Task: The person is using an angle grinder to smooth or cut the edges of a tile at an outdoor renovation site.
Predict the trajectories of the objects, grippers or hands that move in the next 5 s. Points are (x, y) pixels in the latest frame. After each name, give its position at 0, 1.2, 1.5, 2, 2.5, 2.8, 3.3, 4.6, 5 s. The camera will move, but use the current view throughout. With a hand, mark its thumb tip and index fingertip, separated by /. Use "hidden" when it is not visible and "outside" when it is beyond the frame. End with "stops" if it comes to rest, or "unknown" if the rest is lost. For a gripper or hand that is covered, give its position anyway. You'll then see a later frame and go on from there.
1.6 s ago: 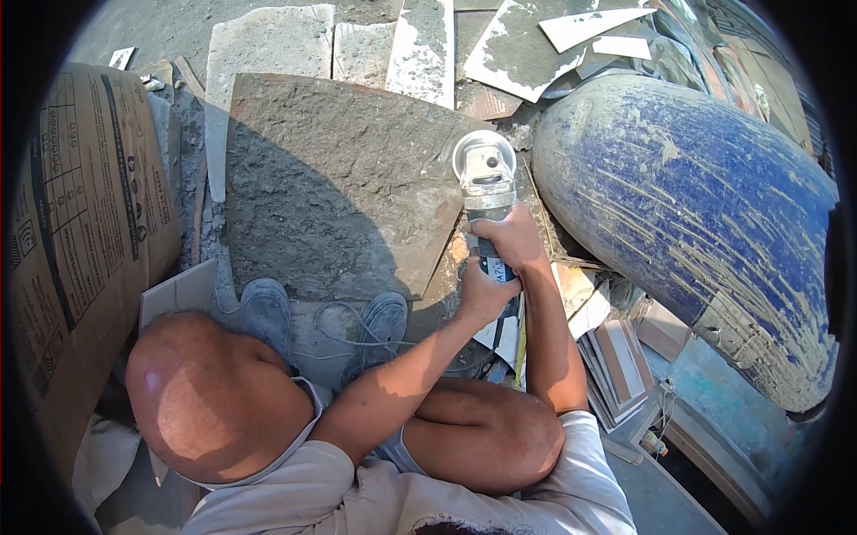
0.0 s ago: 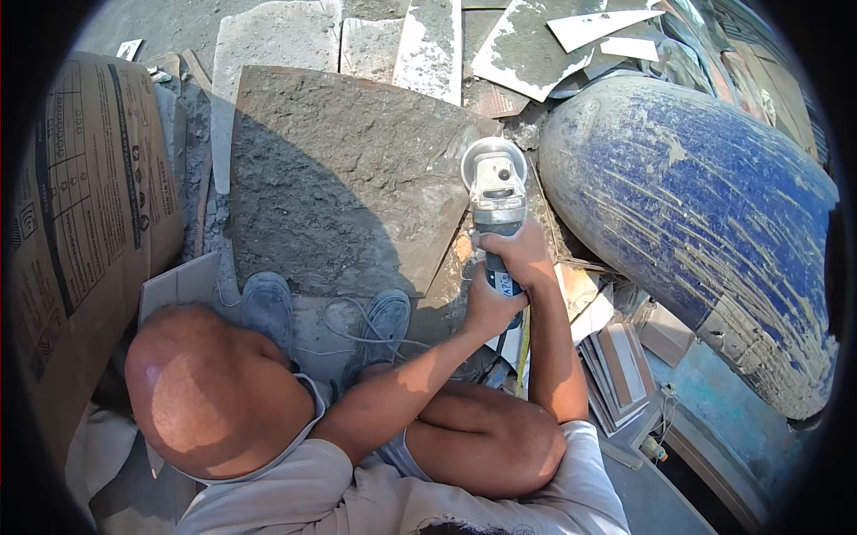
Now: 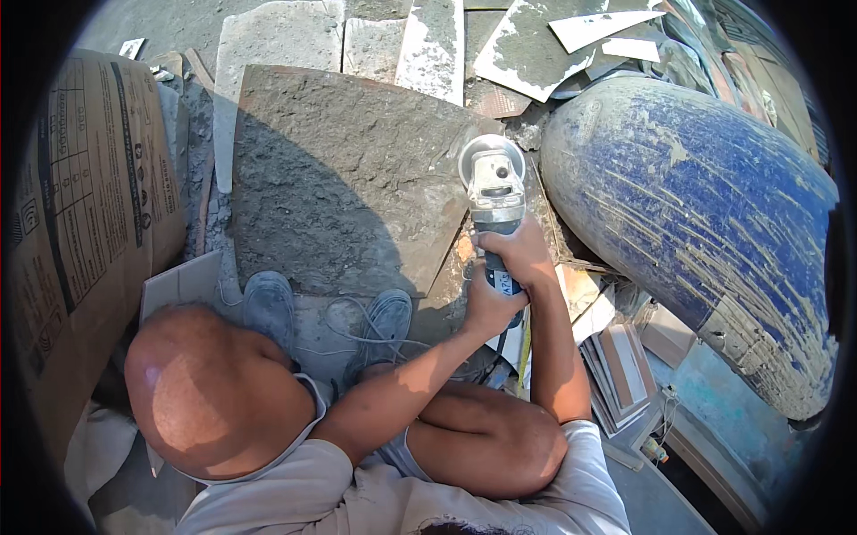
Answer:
angle grinder: (497, 217) (480, 209) (471, 221) (488, 214) (482, 201) (494, 201) (485, 202) (480, 202) (487, 202)
left hand: (528, 289)/(502, 263) (519, 281)/(495, 251) (518, 288)/(497, 260) (520, 286)/(502, 258) (524, 273)/(499, 238) (527, 272)/(504, 240) (524, 270)/(502, 237) stops
right hand: (479, 238)/(486, 213) (462, 232)/(460, 208) (462, 239)/(458, 220) (468, 234)/(465, 210) (467, 215)/(468, 195) (475, 216)/(474, 193) (468, 215)/(469, 190) stops

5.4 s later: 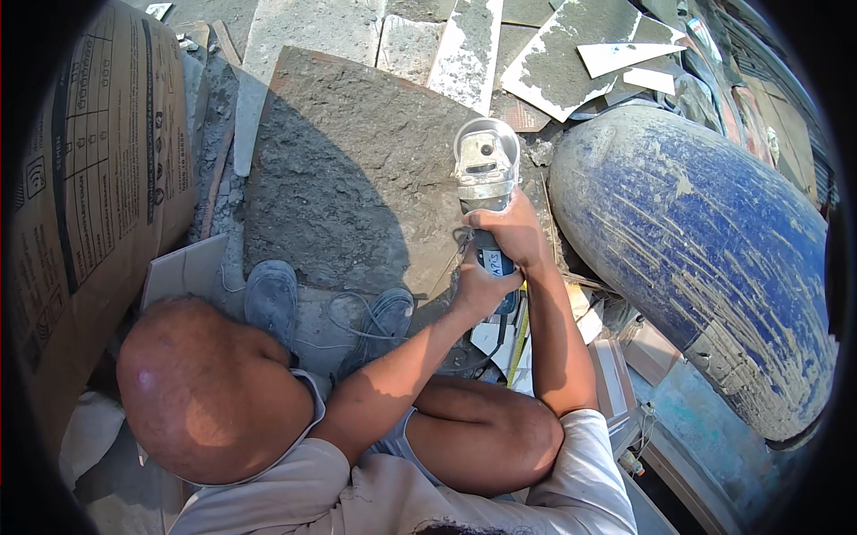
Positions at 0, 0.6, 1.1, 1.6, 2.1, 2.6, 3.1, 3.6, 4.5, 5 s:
angle grinder: (487, 202) (508, 216) (508, 211) (509, 199) (505, 194) (502, 193) (503, 213) (501, 227) (553, 233) (469, 244)
left hand: (522, 274)/(503, 242) (530, 286)/(508, 252) (534, 281)/(510, 252) (535, 271)/(506, 241) (535, 268)/(511, 240) (535, 267)/(508, 242) (529, 280)/(509, 256) (529, 292)/(513, 269) (523, 306)/(508, 240) (477, 307)/(464, 272)
right hand: (473, 218)/(477, 195) (489, 229)/(492, 205) (491, 220)/(494, 201) (486, 215)/(487, 192) (490, 208)/(490, 193) (488, 209)/(488, 193) (485, 226)/(486, 204) (485, 244)/(487, 217) (539, 249)/(535, 221) (452, 266)/(458, 238)

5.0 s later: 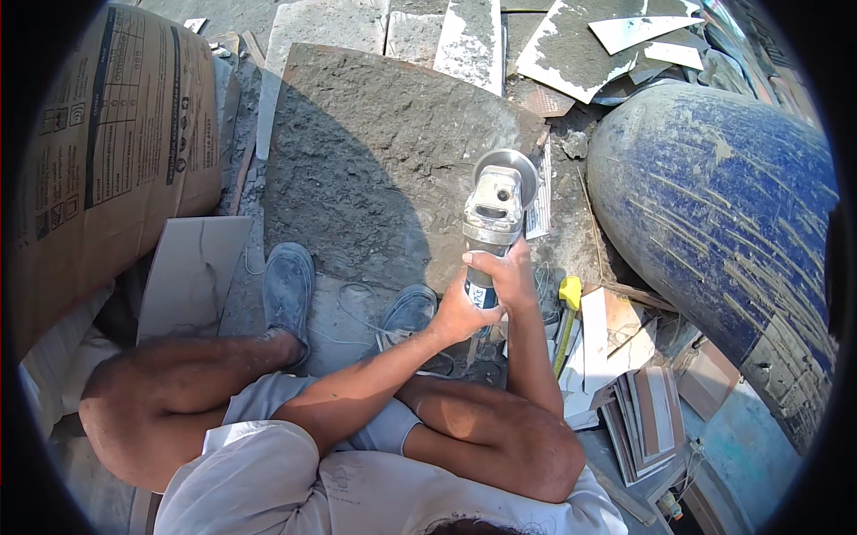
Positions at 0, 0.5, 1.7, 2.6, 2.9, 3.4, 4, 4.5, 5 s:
angle grinder: (491, 235) (503, 230) (501, 222) (503, 213) (511, 223) (509, 212) (510, 213) (521, 213) (520, 213)
left hand: (502, 307)/(489, 269) (512, 307)/(504, 276) (523, 298)/(514, 268) (524, 284)/(513, 257) (527, 298)/(520, 273) (529, 291)/(523, 267) (528, 291)/(522, 270) (532, 292)/(524, 271) (534, 293)/(526, 278)
right hand: (468, 255)/(478, 227) (480, 249)/(492, 231) (478, 235)/(488, 217) (486, 229)/(493, 216) (489, 237)/(495, 220) (487, 228)/(500, 210) (486, 227)/(497, 206) (500, 223)/(502, 207) (499, 222)/(503, 208)

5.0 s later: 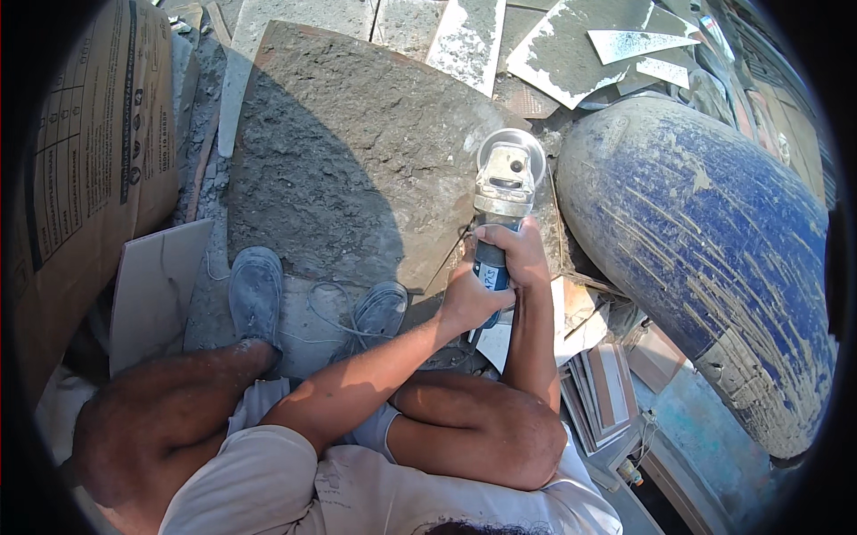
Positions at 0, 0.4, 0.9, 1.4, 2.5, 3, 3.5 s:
angle grinder: (499, 215) (502, 212) (506, 206) (489, 221) (481, 238) (483, 237) (494, 234)
left hand: (509, 292)/(500, 276) (511, 291)/(500, 271) (514, 281)/(505, 263) (501, 296)/(492, 270) (498, 311)/(492, 288) (502, 307)/(494, 283) (507, 304)/(499, 279)
right hand: (481, 227)/(484, 210) (483, 225)/(486, 206) (488, 216)/(488, 201) (467, 237)/(474, 217) (462, 257)/(471, 233) (472, 252)/(475, 233) (479, 251)/(484, 230)

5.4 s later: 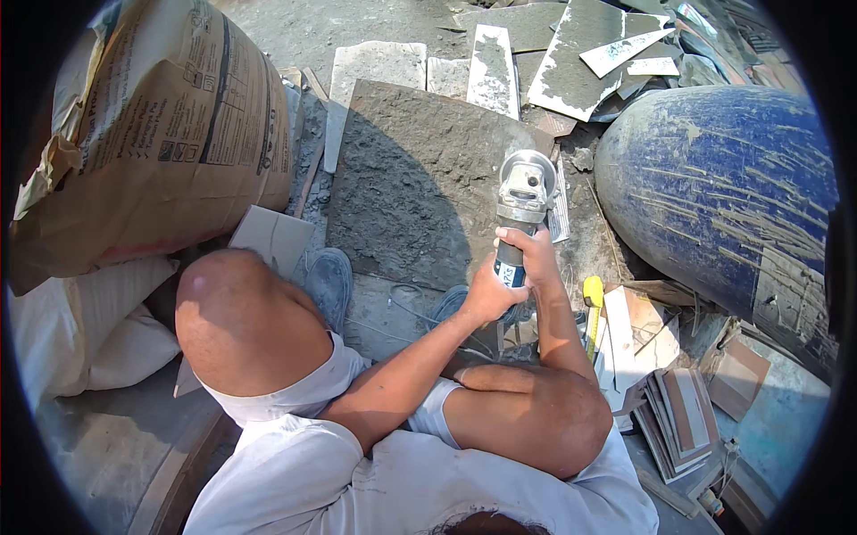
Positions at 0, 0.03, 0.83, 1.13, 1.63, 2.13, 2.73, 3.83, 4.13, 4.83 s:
angle grinder: (518, 222) (515, 222) (509, 234) (509, 231) (516, 228) (517, 225) (514, 215) (526, 217) (524, 211) (527, 207)
left hand: (529, 287)/(516, 264) (526, 286)/(513, 263) (522, 299)/(513, 274) (525, 298)/(517, 273) (530, 294)/(520, 269) (534, 287)/(528, 266) (534, 284)/(527, 266) (541, 282)/(533, 262) (541, 277)/(533, 259) (543, 272)/(533, 259)
right hand: (503, 235)/(504, 223) (498, 235)/(499, 223) (489, 246)/(500, 235) (489, 242)/(503, 233) (496, 234)/(506, 225) (497, 233)/(506, 226) (495, 224)/(501, 217) (508, 226)/(513, 220) (505, 221)/(509, 215) (507, 214)/(510, 211)

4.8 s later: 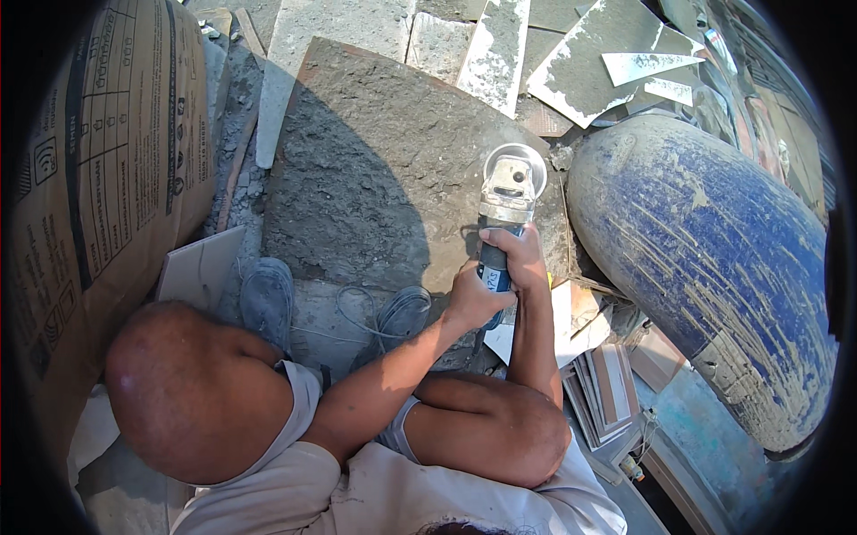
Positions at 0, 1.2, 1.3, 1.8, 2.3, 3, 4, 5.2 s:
angle grinder: (503, 221) (510, 206) (513, 212) (514, 210) (500, 202) (500, 213) (516, 235) (473, 234)
left hand: (509, 293)/(499, 273) (517, 279)/(505, 257) (515, 285)/(504, 262) (515, 283)/(502, 258) (513, 274)/(501, 250) (507, 286)/(490, 262) (520, 303)/(500, 269) (511, 302)/(476, 264)
right hand: (483, 232)/(484, 223) (495, 217)/(493, 204) (497, 223)/(495, 212) (493, 221)/(493, 206) (484, 211)/(485, 198) (484, 227)/(483, 212) (501, 249)/(501, 232) (452, 263)/(457, 233)

